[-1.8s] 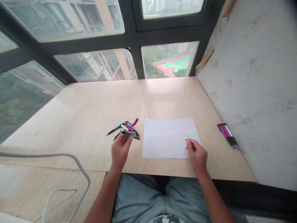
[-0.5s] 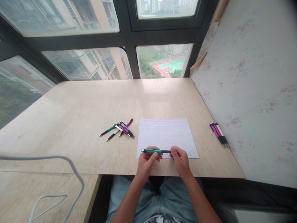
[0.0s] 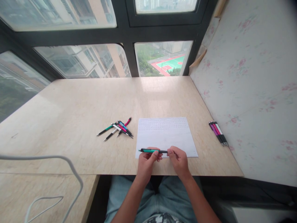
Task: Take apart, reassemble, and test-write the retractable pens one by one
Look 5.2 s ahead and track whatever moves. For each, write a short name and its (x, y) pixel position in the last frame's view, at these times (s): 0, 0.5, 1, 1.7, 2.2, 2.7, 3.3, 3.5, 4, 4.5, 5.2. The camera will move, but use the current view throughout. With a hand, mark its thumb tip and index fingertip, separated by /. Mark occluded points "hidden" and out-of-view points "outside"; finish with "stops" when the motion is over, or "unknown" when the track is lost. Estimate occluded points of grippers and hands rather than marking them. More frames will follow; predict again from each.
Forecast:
green retractable pen (barrel): (150, 151) (147, 150) (148, 151) (150, 156) (146, 153) (145, 151) (142, 149) (142, 149) (141, 150) (144, 151) (141, 149)
small silver pen tip cone: hidden hidden hidden hidden hidden (164, 150) (166, 142) (161, 134) (156, 132) (154, 135) (154, 135)
black rubber pen grip: hidden hidden hidden hidden hidden hidden hidden hidden hidden (154, 150) (161, 134)
left hand: (158, 151)/(159, 150) (154, 150)/(155, 149) (156, 151)/(156, 151) (160, 156)/(160, 153) (155, 152)/(156, 151) (153, 151)/(154, 149) (146, 148)/(149, 146) (145, 148)/(148, 146) (145, 149)/(148, 146) (151, 151)/(151, 149) (145, 150)/(147, 146)
right hand: (169, 149)/(169, 158) (169, 149)/(167, 156) (167, 152)/(167, 160) (170, 147)/(172, 159) (166, 151)/(168, 161) (165, 150)/(164, 154) (168, 143)/(166, 143) (163, 135)/(160, 136) (159, 136)/(156, 133) (158, 151)/(156, 152) (162, 136)/(162, 136)

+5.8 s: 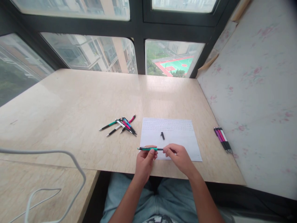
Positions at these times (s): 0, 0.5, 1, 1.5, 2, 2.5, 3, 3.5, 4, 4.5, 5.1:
black pen front tube: (161, 149) (161, 149) (162, 150) (161, 150) (162, 149) (172, 149) (174, 140) (165, 136) stops
thin ink refill: hidden hidden hidden hidden hidden (160, 149) (161, 149) (161, 148) (165, 151) (162, 148) (168, 155)
left hand: (154, 150)/(155, 148) (154, 150)/(155, 147) (154, 150)/(155, 148) (153, 149)/(154, 147) (153, 149)/(154, 147) (151, 149)/(152, 147) (151, 148)/(152, 147) (151, 148)/(153, 146) (155, 151)/(157, 148) (152, 148)/(152, 146) (159, 152)/(161, 150)
right hand: (164, 148)/(163, 155) (166, 150)/(167, 151) (165, 152)/(165, 146) (166, 152)/(164, 152) (166, 150)/(163, 151) (176, 152)/(172, 150) (177, 143)/(175, 142) (170, 142)/(165, 145) (170, 153)/(167, 153) (173, 138)/(171, 137) (171, 156)/(167, 157)

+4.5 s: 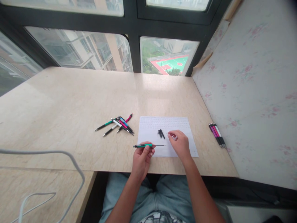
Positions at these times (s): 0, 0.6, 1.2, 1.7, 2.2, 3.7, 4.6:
green retractable pen (barrel): (144, 146) (151, 148) (145, 146) (152, 144) (150, 144) (176, 134) (174, 135)
thin ink refill: (159, 146) (166, 152) (167, 137) stops
left hand: (149, 146)/(150, 144) (157, 150)/(158, 148) (151, 147)/(152, 144) (158, 146)/(157, 146) (156, 145)/(155, 144) (149, 149)/(149, 151) (148, 155)/(141, 167)
right hand: (171, 135)/(168, 135) (168, 153)/(165, 154) (173, 139)/(171, 138) (162, 145)/(157, 147) (168, 143)/(165, 142) (179, 143)/(178, 140) (183, 153)/(188, 165)

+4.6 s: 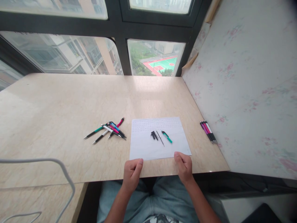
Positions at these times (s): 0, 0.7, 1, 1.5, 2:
green retractable pen (barrel): (167, 137) (167, 137) (167, 137) (159, 140) (142, 150)
left hand: (141, 160)/(134, 173) (142, 159)/(137, 171) (144, 159)/(138, 171) (147, 158)/(148, 153) (145, 152)/(147, 152)
right hand: (177, 154)/(182, 165) (174, 147)/(172, 151) (172, 140)/(172, 137) (165, 147)/(163, 146) (163, 149)/(160, 146)

